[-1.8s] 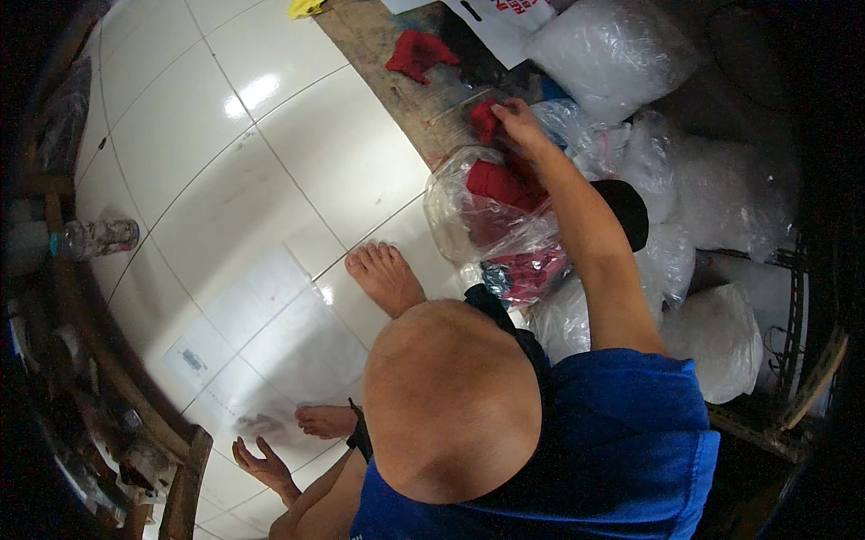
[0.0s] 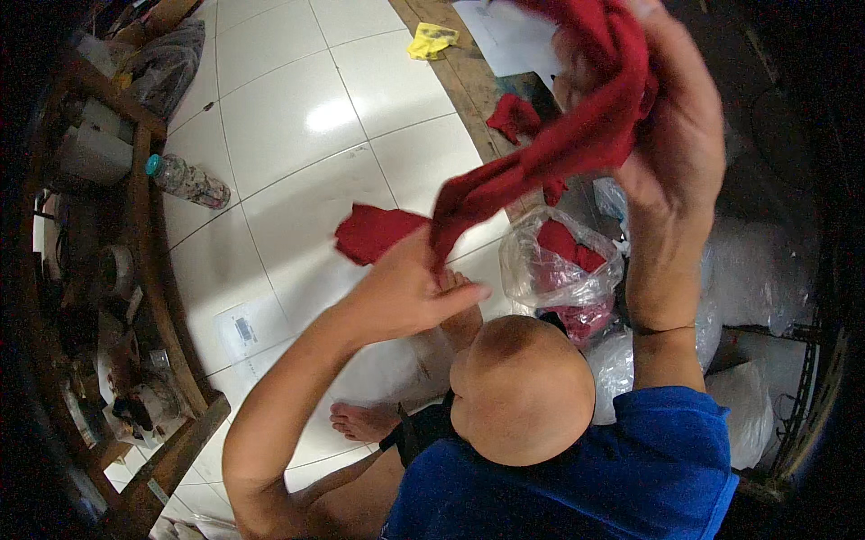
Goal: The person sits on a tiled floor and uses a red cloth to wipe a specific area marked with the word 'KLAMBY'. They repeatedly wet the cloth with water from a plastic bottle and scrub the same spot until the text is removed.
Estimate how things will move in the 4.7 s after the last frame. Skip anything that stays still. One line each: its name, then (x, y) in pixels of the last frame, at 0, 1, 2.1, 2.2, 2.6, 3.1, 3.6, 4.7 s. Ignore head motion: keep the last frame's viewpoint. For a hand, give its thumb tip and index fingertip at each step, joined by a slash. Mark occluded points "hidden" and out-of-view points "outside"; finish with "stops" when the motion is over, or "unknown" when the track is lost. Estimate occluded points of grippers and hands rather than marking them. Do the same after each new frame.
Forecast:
long red cloth scrap: (507, 175) (386, 238) (550, 171) (549, 163) (486, 171) (449, 163) (422, 172) (345, 183)
red cloth strip: (568, 135) (481, 200) (572, 171) (572, 156) (498, 194) (476, 153) (465, 179) (500, 90)
left hand: (461, 293)/(436, 219) (219, 285)/(237, 287) (489, 249)/(496, 207) (480, 243)/(486, 207) (478, 208)/(506, 209) (452, 198)/(466, 182) (418, 170)/(446, 154) (316, 196)/(338, 169)
right hand: (632, 16)/outside (541, 124)/(533, 125) (552, 29)/(553, 30) (560, 12)/(562, 16) (514, 50)/(517, 43) (508, 170)/(505, 176) (502, 152)/(513, 160) (592, 34)/(569, 37)

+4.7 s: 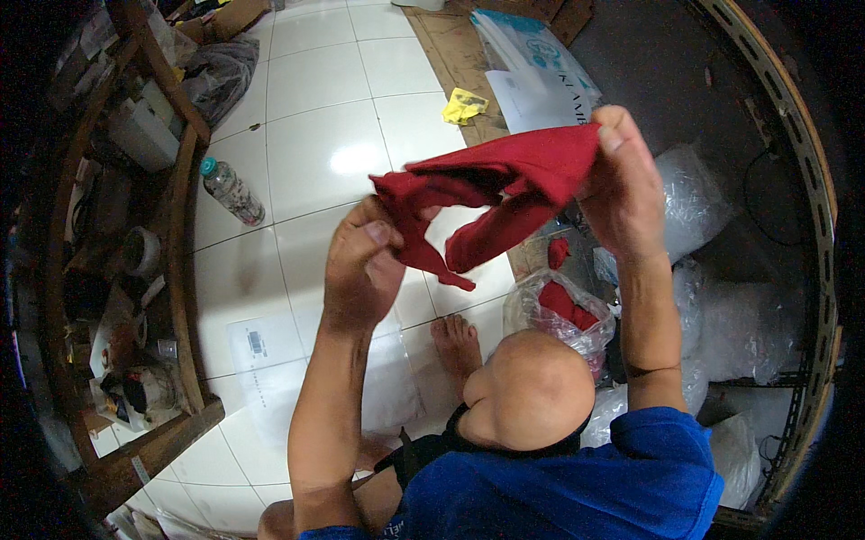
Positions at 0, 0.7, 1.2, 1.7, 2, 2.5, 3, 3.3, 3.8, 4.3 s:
long red cloth scrap: (412, 223) (413, 236) (379, 282) (325, 261) (350, 257) (435, 241) (288, 202) (217, 352) (264, 408) (268, 407)
red cloth strip: (534, 169) (610, 217) (598, 298) (565, 312) (581, 320) hidden hidden hidden hidden hidden
left hand: (389, 228)/(407, 211) (343, 200)/(345, 179) (315, 200)/(367, 186) (261, 208)/(325, 188) (274, 202)/(320, 177) (421, 231)/(419, 218) (200, 320)/(203, 287) (183, 346)/(195, 324) (311, 437)/(268, 438) (328, 434)/(277, 442)
right hand: (604, 131)/(588, 132) (697, 183)/(681, 182) (630, 252)/(623, 254) (583, 336)/(581, 332) (597, 359)/(599, 357) (465, 226)/(437, 172) (337, 90)/(314, 70) (245, 368)/(207, 349) (274, 427)/(268, 411) (286, 407)/(283, 406)

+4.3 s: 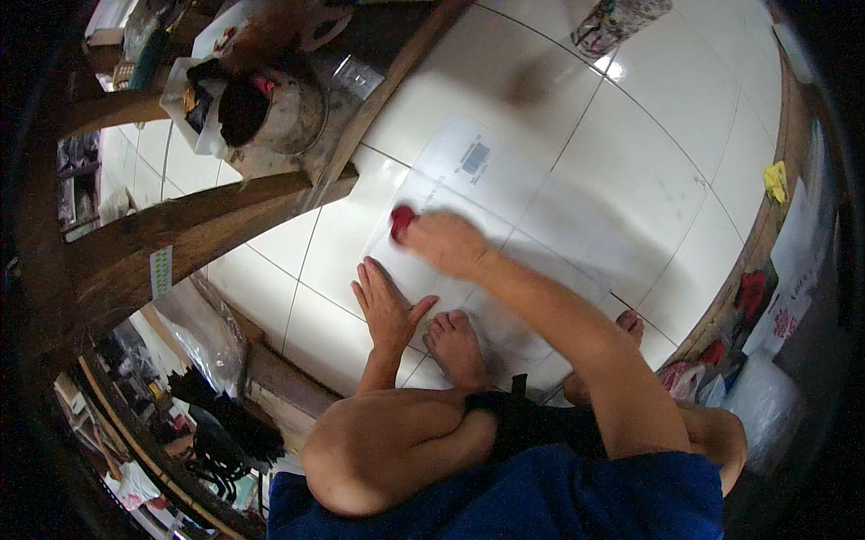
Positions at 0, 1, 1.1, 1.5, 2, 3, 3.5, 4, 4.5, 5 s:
long red cloth scrap: (401, 223) (395, 250) (411, 263) (414, 196) (494, 154) (515, 263) (498, 217) (565, 234) (617, 303) hidden
left hand: (434, 298)/(373, 263) (434, 298)/(369, 262) (433, 300)/(370, 264) (434, 300)/(369, 262) (431, 297)/(372, 260) (442, 290)/(405, 245) (426, 277)/(380, 235) (420, 273)/(375, 234) (404, 258)/(370, 229) (382, 228)/(381, 215)
right hand: (423, 241)/(420, 236) (408, 243)/(419, 239) (410, 271)/(422, 266) (422, 208)/(428, 207) (489, 178)/(494, 174) (516, 287)/(519, 286) (504, 241)/(508, 240) (557, 264)/(564, 262) (609, 324)/(616, 318) (677, 414)/(684, 404)

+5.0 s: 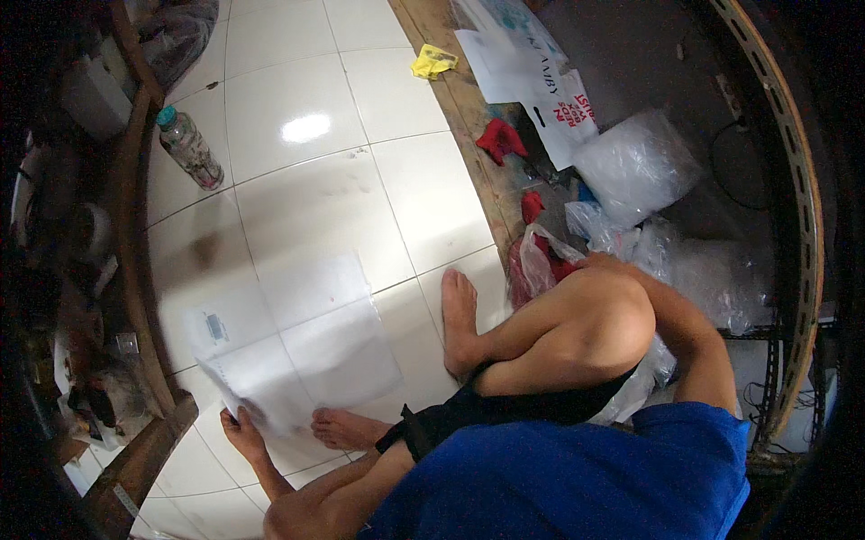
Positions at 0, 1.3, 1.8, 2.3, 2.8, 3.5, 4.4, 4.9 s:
translucent plastic bag with barcode: (295, 344) (365, 201) (484, 56) (495, 68) stops
translucent KLAMBY plastic bag: hidden hidden hidden hidden outside outside outside (412, 536)
left hand: (241, 410)/(234, 403) (227, 369)/(226, 361) (244, 334)/(245, 340) (285, 525)/(292, 519) outside outside outside outside
right hand: (557, 272)/(556, 260) (453, 106)/(438, 100) (554, 59)/(553, 60) (540, 50)/(541, 46) (288, 138)/(277, 144) (258, 269)/(256, 274) (332, 481)/outside (438, 437)/(395, 443)

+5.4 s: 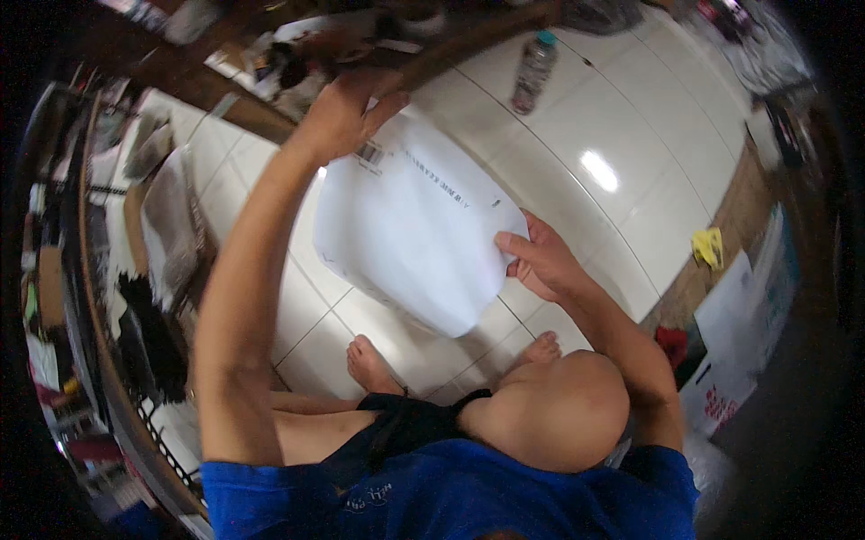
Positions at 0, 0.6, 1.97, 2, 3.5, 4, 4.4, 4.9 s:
small red cloth wad: (627, 397) (627, 397) (522, 320) (522, 323) (512, 318) (502, 321) (490, 270) (514, 288)
translucent KLAMBY plastic bag: (416, 223) (393, 259) (398, 274) stops
left hand: (392, 110)/(385, 88) (336, 277)/(319, 250) (516, 296)/(521, 294) (514, 299)/(519, 298) (462, 258)/(478, 235) stops
right hand: (501, 241)/(490, 218) (555, 329)/(563, 320) (533, 316)/(529, 299) (531, 318)/(528, 301) (508, 311)/(506, 308) (502, 315)/(498, 316) (489, 271)/(487, 269) (508, 288)/(502, 286)

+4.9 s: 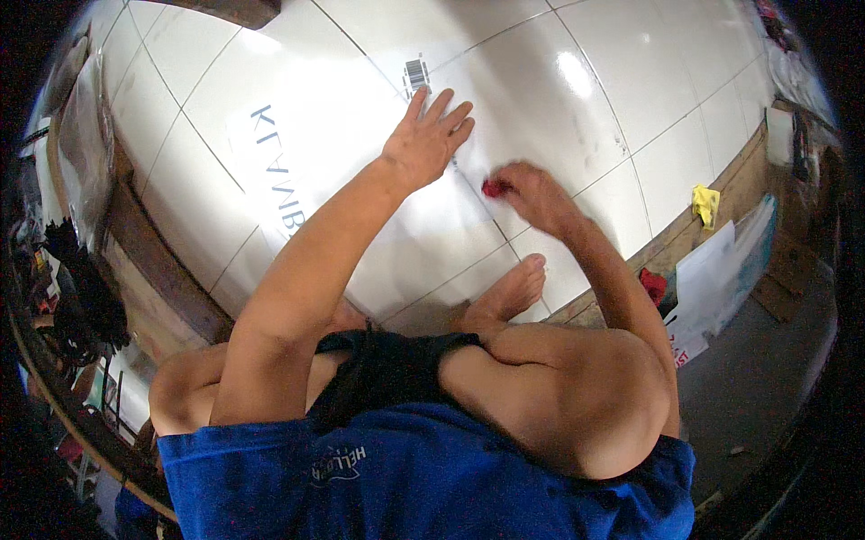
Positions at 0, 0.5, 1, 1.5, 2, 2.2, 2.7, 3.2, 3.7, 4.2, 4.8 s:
small red cloth wad: (495, 188) (490, 246) (480, 232) (475, 175) (485, 38) (533, 90) (519, 134) (537, 137) (533, 131) (486, 127) (470, 116)
translucent KLAMBY plastic bag: (354, 167) (354, 167) (354, 167) (354, 167) (354, 167) (354, 167) (361, 167) (238, 218) (206, 281) (219, 350) (219, 350)
left hand: (442, 147)/(469, 118) (441, 145)/(468, 120) (444, 146)/(468, 120) (472, 253)/(479, 224) (437, 229)/(440, 204) (280, 208)/(268, 206) (288, 204)/(279, 197) (170, 237)/(170, 231) (224, 352)/(225, 350) (256, 362)/(246, 363) (219, 519)/(209, 520)
right hand: (502, 196)/(494, 192) (499, 241)/(494, 239) (491, 235)/(483, 232) (490, 172)/(478, 169) (489, 42)/(485, 39) (530, 87)/(529, 85) (516, 130)/(514, 121) (534, 134)/(532, 123) (525, 130)/(523, 121) (478, 123)/(477, 114) (462, 114)/(459, 106)

